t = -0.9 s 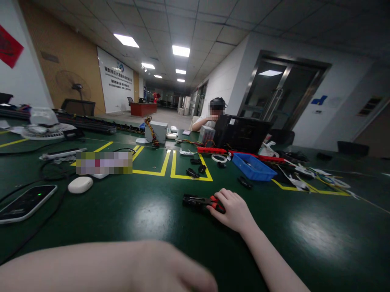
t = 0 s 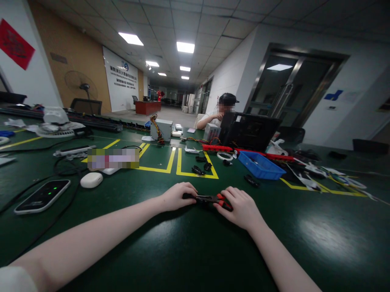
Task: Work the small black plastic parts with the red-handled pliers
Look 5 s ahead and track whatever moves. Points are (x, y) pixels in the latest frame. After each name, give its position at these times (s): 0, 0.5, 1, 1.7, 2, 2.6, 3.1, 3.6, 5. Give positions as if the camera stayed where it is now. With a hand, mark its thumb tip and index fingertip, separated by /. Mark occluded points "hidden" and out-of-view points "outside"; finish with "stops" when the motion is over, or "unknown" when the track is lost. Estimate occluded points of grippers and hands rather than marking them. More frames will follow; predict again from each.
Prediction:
right hand: (216, 203)/(221, 197) (218, 203)/(222, 197) (217, 203)/(222, 197) (219, 204)/(223, 199) (219, 205)/(223, 198) (219, 204)/(223, 197) (218, 205)/(223, 202) (218, 201)/(220, 181) (220, 198)/(223, 200)

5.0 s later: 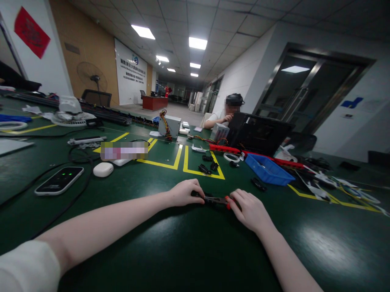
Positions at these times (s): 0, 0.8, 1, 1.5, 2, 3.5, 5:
left hand: (204, 203)/(204, 199) (204, 202)/(204, 198) (203, 201)/(205, 198) (204, 203)/(203, 198) (208, 205)/(202, 200) (207, 217)/(206, 193) (207, 215)/(206, 193)
right hand: (228, 199)/(230, 201) (223, 205)/(230, 200) (222, 205)/(230, 201) (222, 205)/(229, 201) (224, 204)/(230, 199) (222, 204)/(227, 199) (221, 205)/(227, 202)

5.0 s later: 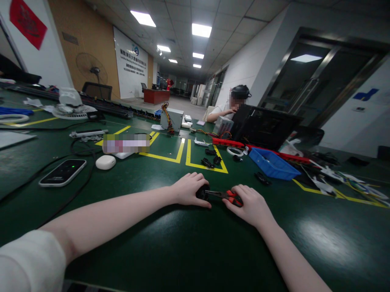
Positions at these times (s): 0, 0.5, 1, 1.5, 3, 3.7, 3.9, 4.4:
red-handled needle-nose pliers: (226, 195) (226, 196) (226, 195) (227, 195) (227, 194) (230, 189) (234, 187) (232, 187)
small black plastic part: (203, 192) (203, 192) (204, 190) (204, 190) (203, 190) (202, 192) (202, 192) (210, 189)
left hand: (211, 208)/(209, 186) (212, 209)/(208, 187) (211, 209)/(212, 180) (211, 209)/(212, 180) (213, 206)/(212, 181) (209, 203)/(213, 191) (209, 201)/(214, 192) (204, 190)/(209, 190)
right hand: (225, 199)/(231, 195) (224, 200)/(230, 196) (223, 200)/(229, 193) (228, 200)/(230, 196) (229, 200)/(230, 196) (230, 193)/(235, 186) (229, 192)/(238, 184) (229, 190)/(238, 182)

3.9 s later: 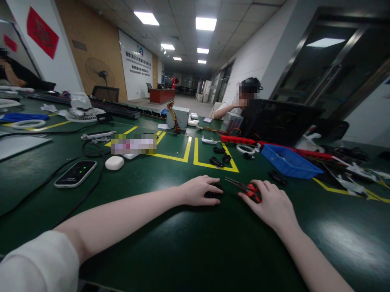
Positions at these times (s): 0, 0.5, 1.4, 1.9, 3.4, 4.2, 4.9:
red-handled needle-nose pliers: (246, 188) (245, 187) (240, 186) (240, 189) (237, 194) stops
small black plastic part: (212, 193) (220, 190) (217, 187) (218, 187) (217, 188) (214, 187) (213, 188)
left hand: (219, 203)/(224, 193) (214, 191)/(219, 191) (213, 187)/(214, 186) (213, 187)/(214, 185) (213, 189)/(214, 186) (217, 196)/(216, 183) (220, 197)/(213, 186)
right hand: (241, 193)/(251, 184) (241, 191)/(251, 183) (241, 192)/(247, 188) (244, 197)/(247, 185) (242, 200)/(245, 189) (241, 204)/(243, 195) (241, 205)/(243, 195)

